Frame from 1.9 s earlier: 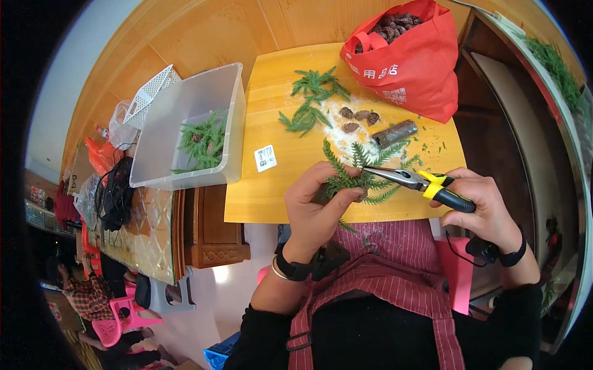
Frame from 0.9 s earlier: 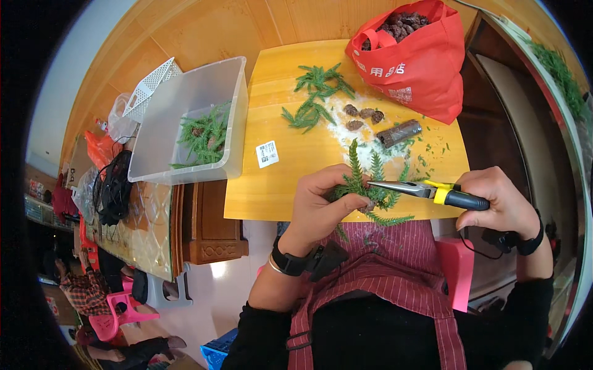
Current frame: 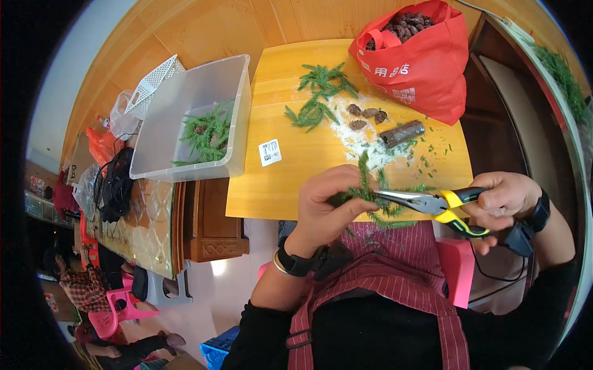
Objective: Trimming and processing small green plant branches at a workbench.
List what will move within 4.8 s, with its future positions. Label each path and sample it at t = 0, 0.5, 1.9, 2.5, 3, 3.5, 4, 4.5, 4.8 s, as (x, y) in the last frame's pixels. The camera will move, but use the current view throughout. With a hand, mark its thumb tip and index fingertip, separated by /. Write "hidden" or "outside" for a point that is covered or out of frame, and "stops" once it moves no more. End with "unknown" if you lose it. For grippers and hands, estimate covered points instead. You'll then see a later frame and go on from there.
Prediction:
green sprig wreath with pine cone: (369, 196) (362, 189) (366, 191) (366, 189) (370, 192) (372, 197) (370, 198) (363, 194) (355, 205)
yellow and black needle-nose pliers: (437, 204) (436, 193) (426, 185) (424, 186) (428, 183) (427, 188) (431, 185) (428, 198) (425, 209)
left hand: (370, 206)/(370, 190) (360, 187)/(360, 177) (369, 186)/(366, 182) (369, 182)/(367, 175) (370, 189)/(371, 177) (370, 187)/(372, 175) (361, 181)/(369, 171) (367, 194)/(363, 181) (366, 207)/(355, 196)
right hand: (481, 199)/(490, 227) (458, 242)/(462, 216) (443, 226)/(461, 200) (443, 226)/(454, 200) (446, 224)/(454, 194) (445, 227)/(461, 203) (448, 236)/(462, 213) (445, 249)/(465, 224) (439, 262)/(462, 237)

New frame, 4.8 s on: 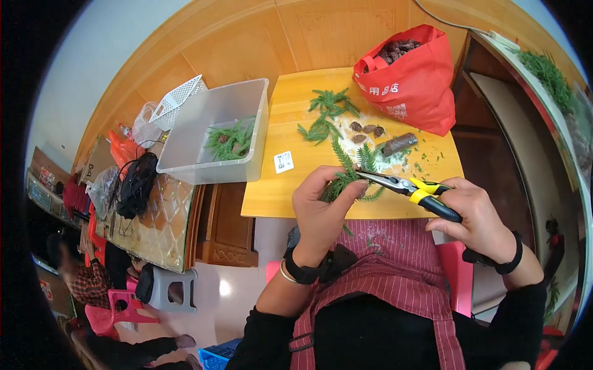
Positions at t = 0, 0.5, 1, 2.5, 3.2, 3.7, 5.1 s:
green sprig wreath with pine cone: (351, 181) (354, 178) (336, 144) hidden hidden hidden hidden
yellow and black needle-nose pliers: (411, 189) (411, 183) (411, 144) hidden hidden hidden hidden
green sprig ring: (318, 131) (318, 131) (318, 131) (363, 121) (376, 138) (383, 130) (381, 143)
left hand: (360, 184)/(351, 174) (360, 182)/(355, 170) (340, 150)/(335, 138) (345, 124)/(353, 120) (361, 148)/(365, 138) (384, 164)/(382, 137) (375, 152)/(373, 135)
right hand: (428, 234)/(448, 213) (427, 227)/(440, 207) (434, 180)/(425, 164) (406, 145)/(404, 132) (391, 135)/(385, 123) (398, 128)/(395, 123) (406, 142)/(409, 113)

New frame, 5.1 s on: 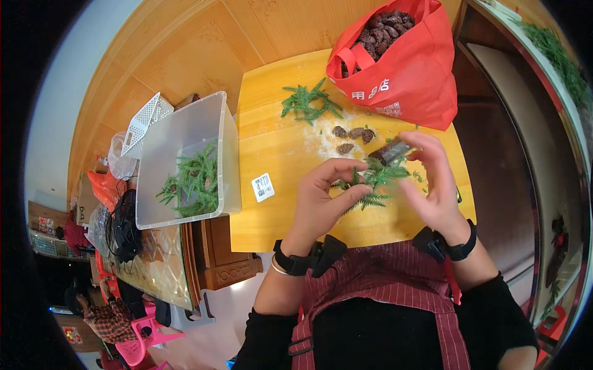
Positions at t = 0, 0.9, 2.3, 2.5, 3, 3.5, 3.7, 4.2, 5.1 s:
green sprig ring: (372, 180) (370, 181) (376, 181) (373, 179) (371, 182) (370, 184) (370, 184) (361, 179) (352, 174)
left hand: (365, 191)/(362, 168) (360, 181)/(354, 157) (370, 193)/(357, 153) (366, 193)/(352, 153) (362, 195)/(351, 156) (359, 198)/(350, 159) (357, 195)/(350, 160) (360, 201)/(359, 194) (362, 215)/(372, 211)
right hand: (405, 177)/(409, 139) (375, 200)/(382, 157) (375, 196)/(386, 156) (374, 196)/(389, 149) (377, 198)/(393, 150) (376, 199)/(388, 180) (376, 199)/(385, 181) (381, 202)/(391, 179) (387, 194)/(393, 188)

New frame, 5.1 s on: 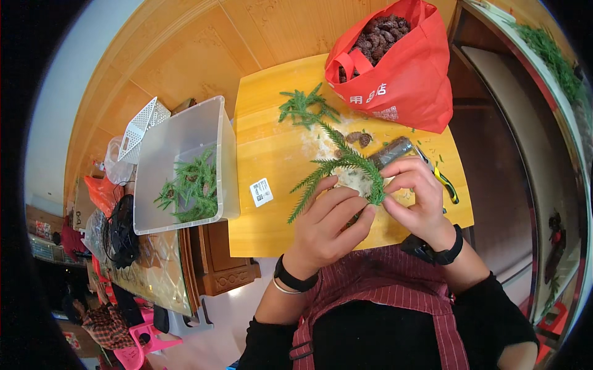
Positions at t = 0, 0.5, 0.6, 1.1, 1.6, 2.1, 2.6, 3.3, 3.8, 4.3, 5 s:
green sprig ring: (352, 176) (354, 174) (356, 175) (356, 174) (352, 173) (266, 187) (276, 193) stops
small brown pine cone: (343, 151) (343, 151) (343, 151) (343, 151) (343, 151) (343, 151) (339, 151) (333, 156) (300, 188) (301, 189) (326, 181)
left hand: (363, 216)/(372, 211) (367, 216)/(377, 210) (368, 217)/(378, 212) (366, 215)/(375, 209) (364, 205)/(367, 205) (292, 198)/(288, 196) (343, 164)/(341, 153) (336, 160)/(333, 152) (306, 188)/(306, 177) (312, 191)/(309, 175) (343, 195)/(331, 163)
right hand: (387, 194)/(393, 188) (390, 194)/(393, 184) (388, 195)/(393, 184) (389, 194)/(391, 182) (386, 197)/(389, 176) (386, 174)/(384, 157) (381, 154)/(377, 150) (372, 160)/(369, 159) (359, 168)/(357, 166) (346, 154)/(345, 150) (369, 179)/(376, 168)

